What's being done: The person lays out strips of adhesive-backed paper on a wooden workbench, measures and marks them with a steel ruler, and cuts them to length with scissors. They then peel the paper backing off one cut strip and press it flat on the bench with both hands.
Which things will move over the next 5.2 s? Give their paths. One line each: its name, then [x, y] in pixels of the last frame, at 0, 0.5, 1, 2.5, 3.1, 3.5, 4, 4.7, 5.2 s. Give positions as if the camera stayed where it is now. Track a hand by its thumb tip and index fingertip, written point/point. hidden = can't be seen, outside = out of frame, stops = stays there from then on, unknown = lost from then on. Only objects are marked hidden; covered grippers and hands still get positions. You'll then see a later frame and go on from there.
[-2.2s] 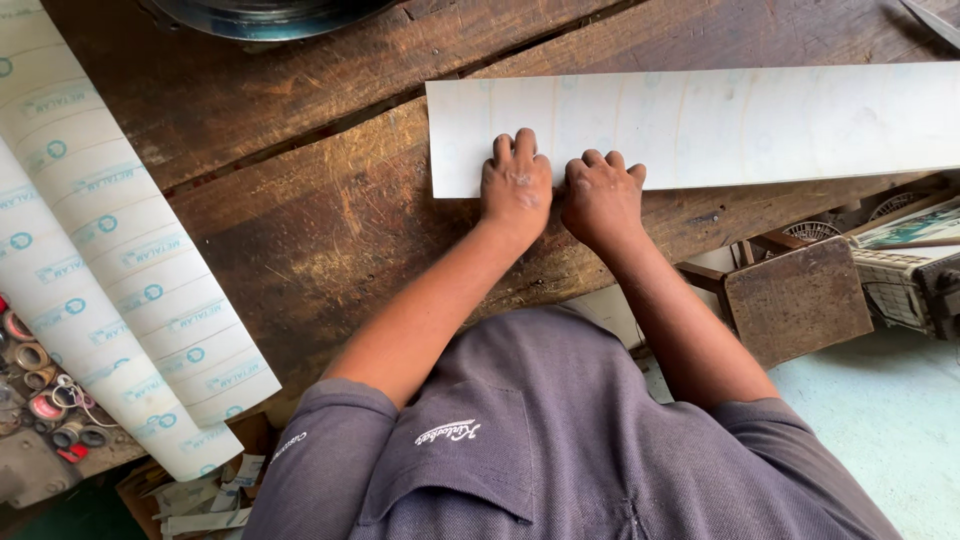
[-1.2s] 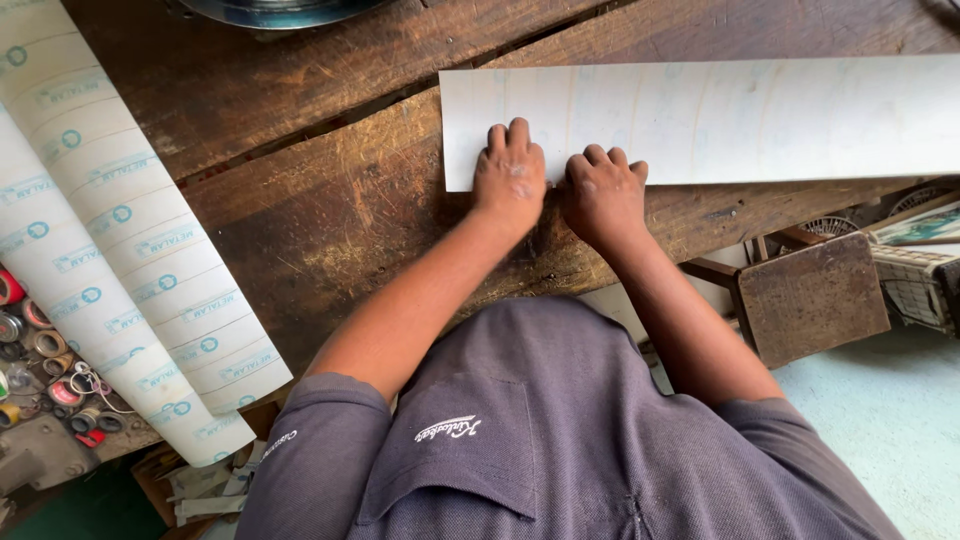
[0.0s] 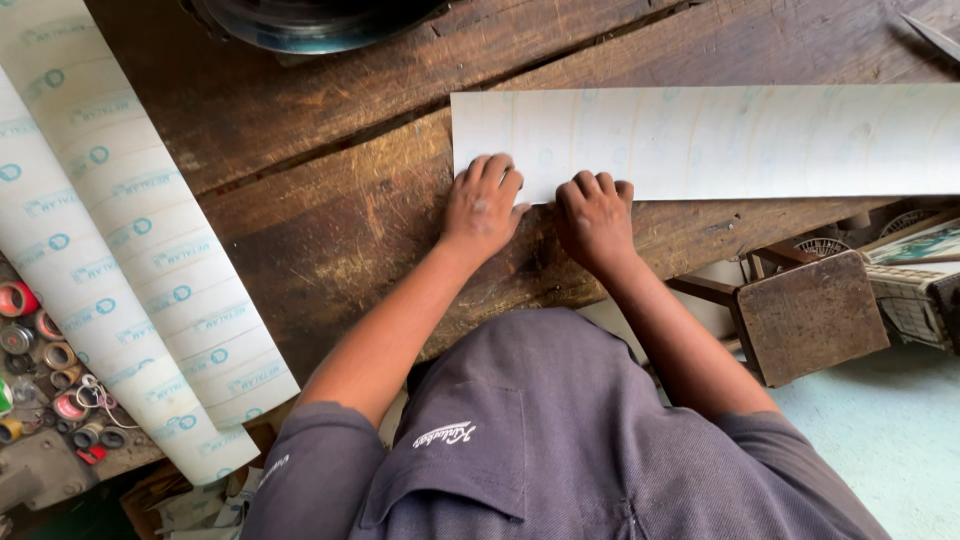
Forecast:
left hand: [525, 207]/[517, 181] [503, 205]/[509, 197] [513, 202]/[508, 184] [483, 203]/[481, 198] [482, 204]/[468, 190] [470, 200]/[469, 199] [475, 184]/[475, 180] [455, 192]/[463, 194] [456, 177]/[441, 153]
right hand: [558, 209]/[567, 201] [542, 209]/[553, 199] [542, 202]/[554, 196] [509, 209]/[524, 198] [516, 207]/[522, 195] [498, 203]/[513, 197] [503, 201]/[513, 194] [490, 201]/[501, 194] [493, 191]/[503, 191]

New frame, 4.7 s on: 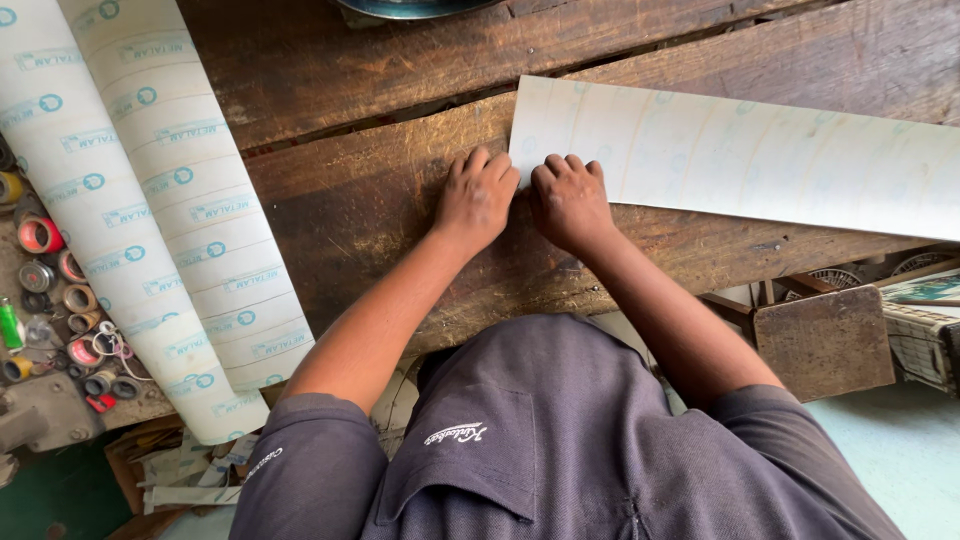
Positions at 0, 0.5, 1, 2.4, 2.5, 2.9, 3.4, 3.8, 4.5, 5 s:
long white paper strip: [780, 164] [784, 163] [791, 162] [768, 150] [762, 150] [734, 158] outside outside [805, 265] [624, 135]
left hand: [498, 180]/[505, 183] [500, 165]/[487, 139] [511, 181]/[495, 138] [534, 207]/[512, 194] [577, 214]/[558, 208] [673, 176]/[656, 181] outside outside [822, 220]/[838, 213] [665, 99]/[665, 73]
right hand: [532, 194]/[544, 188] [536, 184]/[545, 185] [524, 185]/[550, 179] [708, 210]/[726, 186] [745, 218]/[766, 189] [798, 214]/[797, 217] [951, 299]/outside [953, 285]/outside outside [812, 210]/[815, 181]

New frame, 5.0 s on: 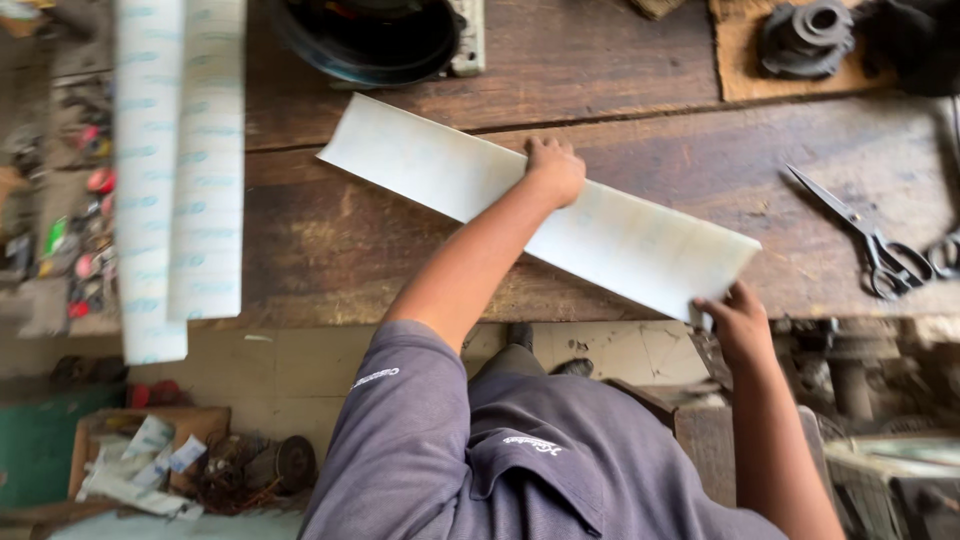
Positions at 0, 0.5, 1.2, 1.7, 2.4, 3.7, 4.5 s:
long white paper strip: [533, 207] [515, 188] [525, 193] [525, 193] [516, 194] [510, 197] [517, 191]
left hand: [563, 183]/[568, 166] [642, 292]/[652, 272] [668, 297]/[678, 283] [668, 294]/[675, 286] [673, 301]/[680, 290] [653, 294]/[652, 288] [662, 293]/[664, 286]
right hand: [696, 300]/[705, 278] [726, 303]/[745, 285] [689, 308]/[696, 297] [684, 308]/[693, 300] [693, 316]/[696, 303] [695, 311]/[703, 301] [684, 299]/[697, 302]

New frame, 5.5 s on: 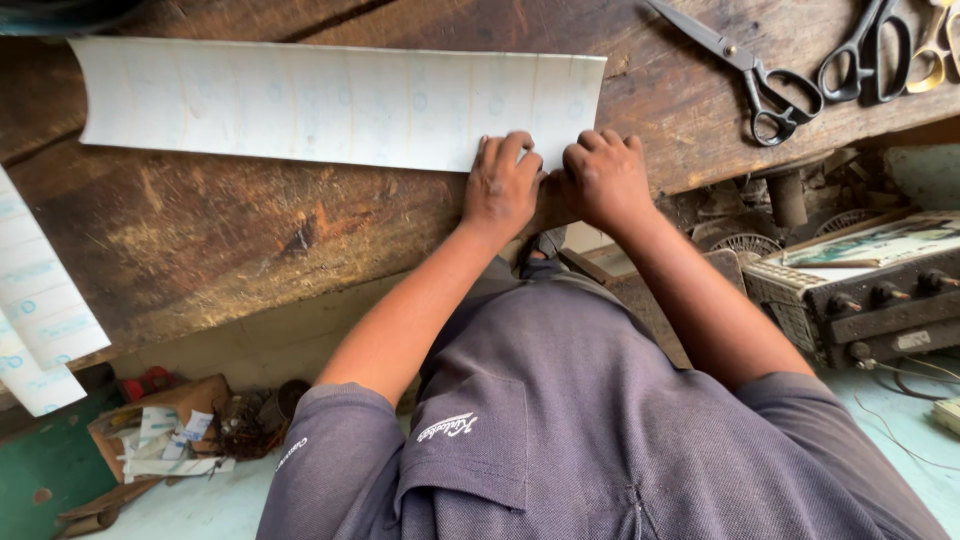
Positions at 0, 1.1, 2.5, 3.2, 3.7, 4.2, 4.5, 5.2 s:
left hand: [537, 174]/[535, 167] [513, 171]/[516, 162] [497, 175]/[487, 151] [500, 148]/[497, 129] [489, 173]/[487, 164] [482, 172]/[478, 143] [477, 172]/[472, 159] [473, 166]/[464, 136]
right hand: [560, 175]/[575, 170] [546, 176]/[562, 170] [538, 171]/[549, 160] [541, 166]/[549, 160] [518, 173]/[528, 169] [520, 167]/[530, 163] [503, 174]/[513, 170] [503, 168]/[515, 160]

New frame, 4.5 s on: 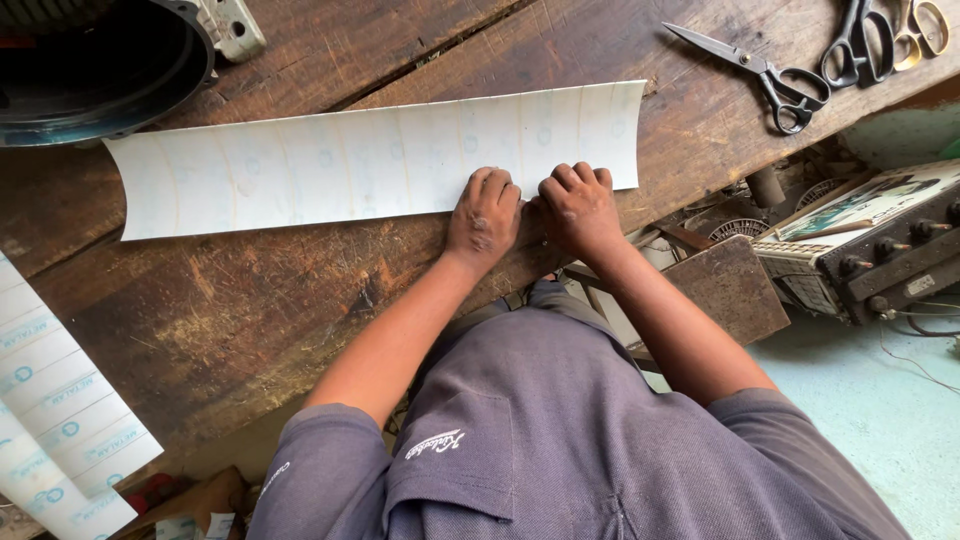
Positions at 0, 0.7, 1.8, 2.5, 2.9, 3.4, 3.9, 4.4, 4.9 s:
left hand: [518, 204]/[514, 193] [512, 200]/[500, 173] [491, 200]/[486, 190] [482, 191]/[472, 167] [479, 197]/[476, 192] [476, 204]/[472, 193] [473, 207]/[461, 188] [463, 193]/[463, 191] [456, 202]/[450, 192]
right hand: [540, 202]/[549, 197] [538, 197]/[549, 187] [519, 197]/[528, 191] [513, 192]/[524, 183] [512, 197]/[520, 193] [516, 196]/[519, 194] [499, 202]/[507, 195] [505, 199]/[505, 193] [484, 199]/[496, 195]

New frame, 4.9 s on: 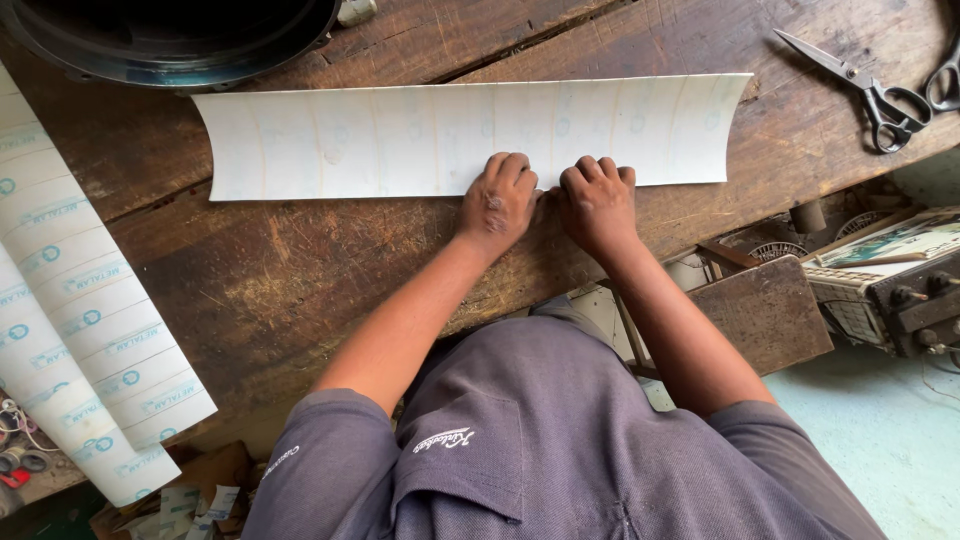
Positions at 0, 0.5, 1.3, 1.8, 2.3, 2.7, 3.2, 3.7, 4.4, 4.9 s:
left hand: [532, 191]/[528, 181] [529, 180]/[531, 178] [521, 191]/[520, 189] [510, 187]/[506, 181] [504, 187]/[502, 179] [499, 187]/[486, 165] [494, 185]/[496, 179] [497, 191]/[486, 174] [488, 190]/[466, 155] [476, 188]/[470, 183]
right hand: [558, 192]/[570, 189] [569, 186]/[572, 183] [559, 189]/[560, 187] [540, 188]/[552, 186] [546, 188]/[550, 188] [531, 188]/[535, 181] [536, 186]/[536, 186] [520, 195]/[531, 190] [521, 179]/[527, 182] [498, 192]/[512, 189]

